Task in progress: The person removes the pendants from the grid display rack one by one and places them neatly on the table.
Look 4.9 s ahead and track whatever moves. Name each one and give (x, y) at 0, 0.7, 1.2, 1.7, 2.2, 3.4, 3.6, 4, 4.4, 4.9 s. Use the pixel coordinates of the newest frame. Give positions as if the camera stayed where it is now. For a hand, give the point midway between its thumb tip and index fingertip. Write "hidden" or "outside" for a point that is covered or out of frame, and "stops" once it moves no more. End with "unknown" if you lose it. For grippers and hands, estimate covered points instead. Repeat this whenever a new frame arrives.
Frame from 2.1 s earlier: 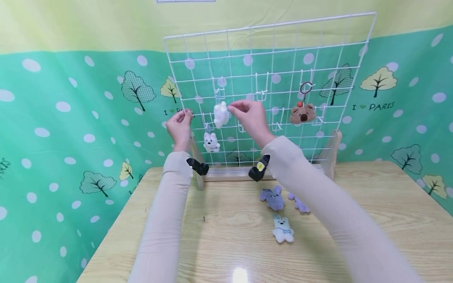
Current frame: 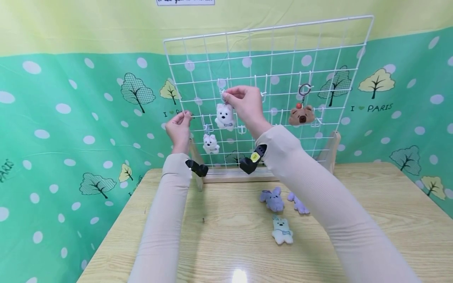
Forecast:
white plush dog pendant: (224, 116) (245, 134) (274, 167) (303, 204) (312, 229) (304, 233) stops
right hand: (221, 93) (244, 110) (277, 146) (306, 186) (314, 213) (300, 216) (300, 217) (299, 214) (295, 204) (262, 180)

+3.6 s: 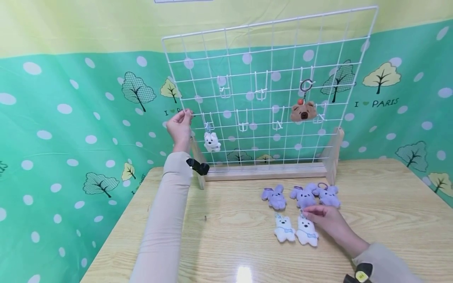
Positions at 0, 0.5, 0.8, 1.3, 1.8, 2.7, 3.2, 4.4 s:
right hand: (302, 215) (301, 212) (297, 202) (263, 178) (224, 147) (206, 127) (202, 129) (206, 132)

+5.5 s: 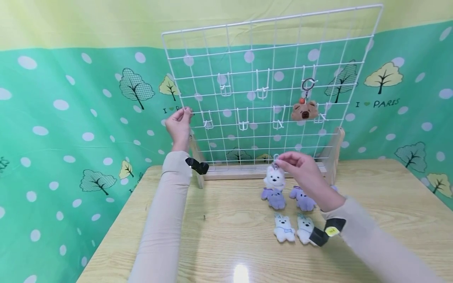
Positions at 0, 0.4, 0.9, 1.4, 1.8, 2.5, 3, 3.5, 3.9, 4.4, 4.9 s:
white plush dog pendant: (275, 178) (299, 193) (319, 218) (336, 232) (338, 238) stops
right hand: (274, 161) (300, 178) (321, 202) (339, 216) (338, 221) (329, 223) (328, 204) (320, 172) (324, 135) (323, 98) (313, 85)

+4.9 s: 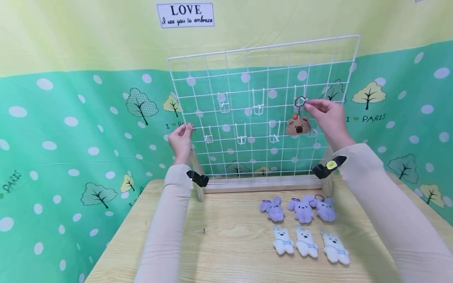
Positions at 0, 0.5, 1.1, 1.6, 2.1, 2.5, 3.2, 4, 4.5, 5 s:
brown plush capybara pendant: (298, 127) (295, 126) (293, 125) (304, 123) (306, 137) (328, 164) (352, 215) (352, 227) (351, 232) (354, 237)
right hand: (304, 103) (301, 101) (297, 103) (306, 100) (310, 114) (331, 143) (359, 197) unknown

